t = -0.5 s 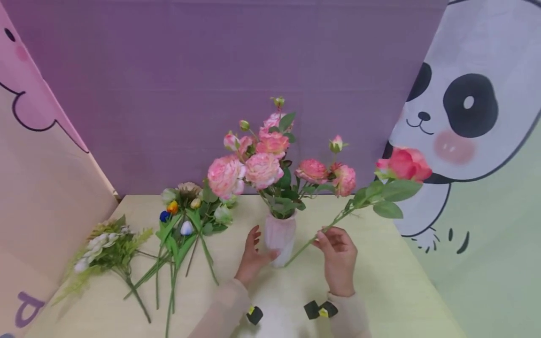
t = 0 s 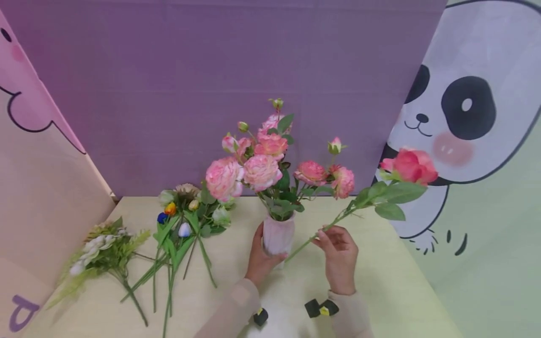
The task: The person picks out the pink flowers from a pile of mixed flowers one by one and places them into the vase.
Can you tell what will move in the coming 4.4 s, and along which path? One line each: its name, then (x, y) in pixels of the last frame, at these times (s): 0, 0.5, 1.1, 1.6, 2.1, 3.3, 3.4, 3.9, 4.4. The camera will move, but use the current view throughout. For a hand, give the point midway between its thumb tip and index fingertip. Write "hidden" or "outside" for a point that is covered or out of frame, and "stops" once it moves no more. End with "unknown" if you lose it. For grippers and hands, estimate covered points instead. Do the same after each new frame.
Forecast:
deep pink rose with leafy stem: (373, 195) (372, 192) (385, 179) (398, 165) (366, 171) (350, 190) stops
right hand: (323, 230) (321, 227) (329, 210) (329, 193) (310, 201) (297, 212) (298, 212) (301, 212) (307, 220)

